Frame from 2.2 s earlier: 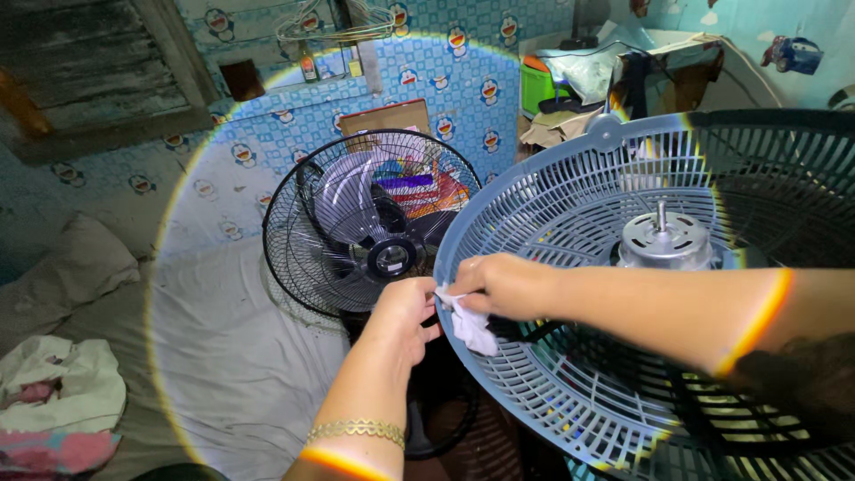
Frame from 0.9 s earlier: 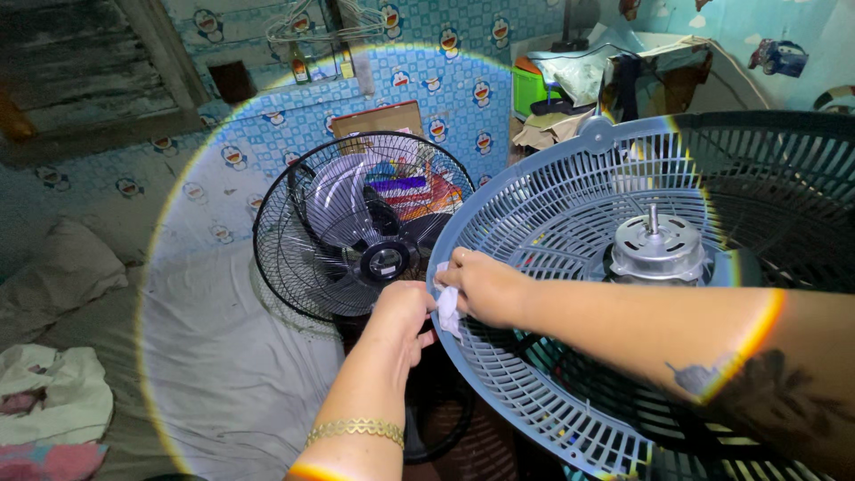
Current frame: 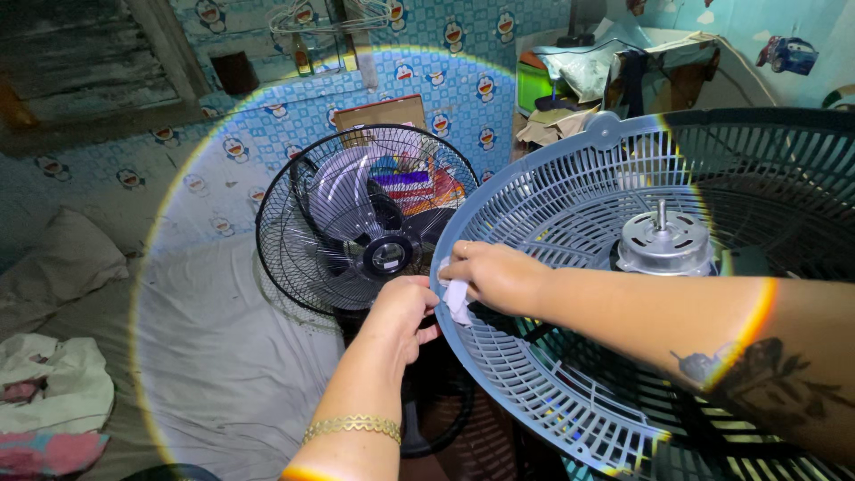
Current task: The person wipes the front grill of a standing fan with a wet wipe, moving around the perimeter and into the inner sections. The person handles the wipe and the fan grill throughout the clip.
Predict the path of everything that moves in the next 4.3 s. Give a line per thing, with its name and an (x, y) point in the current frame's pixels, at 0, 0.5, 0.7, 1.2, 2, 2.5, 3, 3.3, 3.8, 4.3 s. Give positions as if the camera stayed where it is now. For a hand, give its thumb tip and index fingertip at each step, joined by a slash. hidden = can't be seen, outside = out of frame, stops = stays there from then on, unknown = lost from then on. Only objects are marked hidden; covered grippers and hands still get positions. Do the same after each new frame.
white wet wipe: (457, 298) (466, 294) (473, 300) (466, 296) (480, 272) (462, 275) (461, 297) (475, 313) (477, 317) (490, 326)
right hand: (466, 291)/(444, 276) (468, 294)/(445, 289) (484, 295)/(460, 296) (475, 290)/(446, 276) (490, 271)/(474, 267) (473, 266)/(463, 254) (471, 297)/(451, 281) (479, 313)/(457, 306) (485, 319)/(457, 308) (486, 327)/(460, 319)

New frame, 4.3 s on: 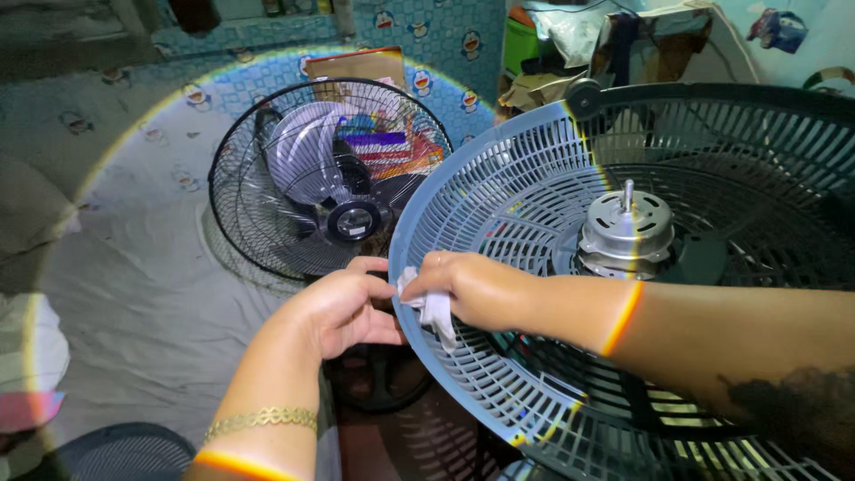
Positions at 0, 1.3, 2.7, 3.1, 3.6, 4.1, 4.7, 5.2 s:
white wet wipe: (432, 307) (436, 310) (447, 296) (455, 283) (503, 236) (518, 245) (516, 248) (472, 281)
left hand: (393, 287)/(392, 268) (398, 296)/(399, 273) (393, 294)/(394, 272) (419, 271)/(424, 248) (457, 233)/(460, 227) (486, 228)/(491, 230) (477, 226)/(487, 229) (390, 265)/(374, 248)
right hand: (427, 308)/(401, 300) (445, 307)/(412, 299) (456, 300)/(435, 280) (449, 259)/(430, 266) (529, 181)/(482, 227) (539, 196)/(500, 235) (540, 213)/(505, 225) (467, 270)/(454, 270)

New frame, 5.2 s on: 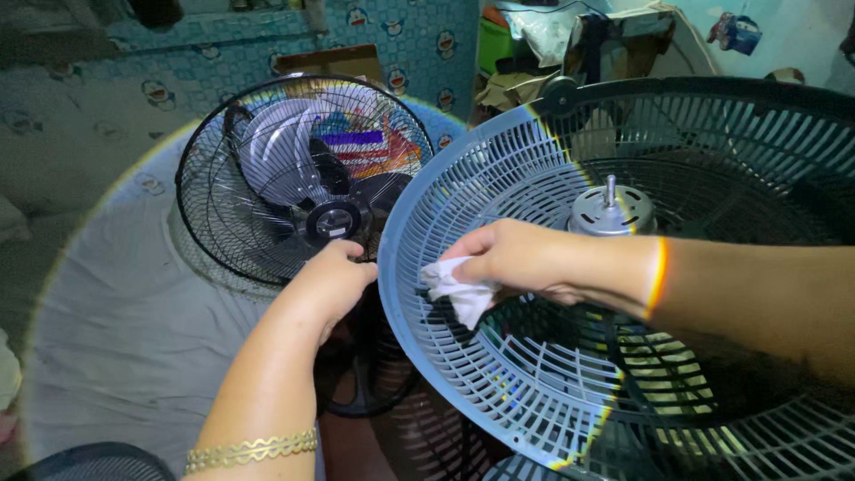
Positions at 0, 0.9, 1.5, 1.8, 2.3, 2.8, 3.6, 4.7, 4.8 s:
white wet wipe: (460, 287) (420, 312) (408, 312) (415, 319) (427, 314) (414, 312) (437, 316) (450, 285) (447, 286)
left hand: (376, 270)/(359, 252) (389, 297)/(391, 302) (390, 299)/(398, 301) (389, 301)/(397, 302) (381, 303)/(394, 303) (386, 302)/(396, 303) (388, 302)/(399, 302) (414, 266)/(408, 260) (415, 275)/(413, 269)
right hand: (455, 277)/(441, 276) (412, 310)/(400, 306) (426, 324)/(398, 315) (416, 323)/(396, 312) (413, 306)/(404, 298) (428, 312)/(397, 306) (433, 298)/(409, 290) (452, 259)/(441, 264) (444, 264)/(439, 267)

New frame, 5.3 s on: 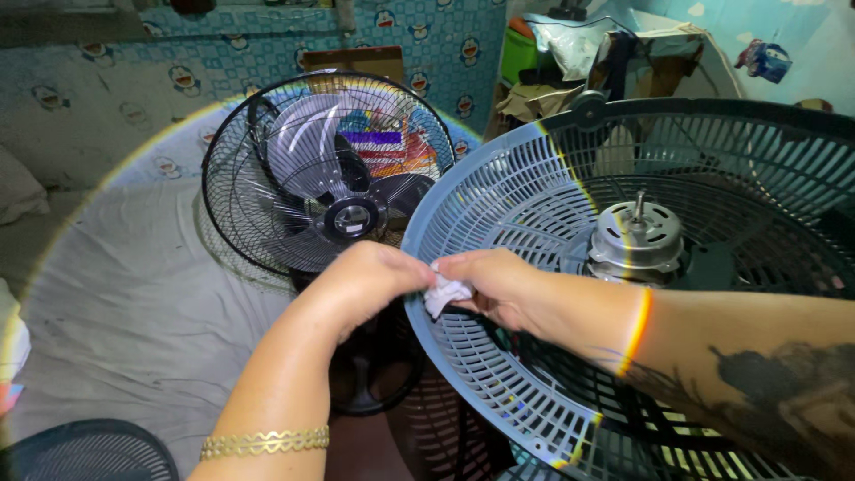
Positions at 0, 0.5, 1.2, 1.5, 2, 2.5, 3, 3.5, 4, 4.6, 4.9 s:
white wet wipe: (446, 291) (429, 245) (424, 254) (444, 244) (416, 261) (436, 261) (453, 260) hidden hidden hidden hidden
left hand: (423, 277)/(425, 280) (409, 265)/(418, 258) (407, 267)/(415, 258) (406, 267)/(415, 254) (409, 271)/(416, 257) (408, 273)/(413, 263) (408, 273)/(415, 258) (405, 276)/(413, 259) (404, 273)/(410, 254) stops
right hand: (441, 265)/(432, 269) (422, 251)/(430, 241) (420, 262)/(423, 241) (437, 242)/(445, 216) (419, 272)/(421, 247) (416, 267)/(413, 244) (440, 245)/(447, 234) (420, 260)/(412, 229) (414, 269)/(404, 237) (416, 284)/(415, 258) (447, 349)/(439, 322)

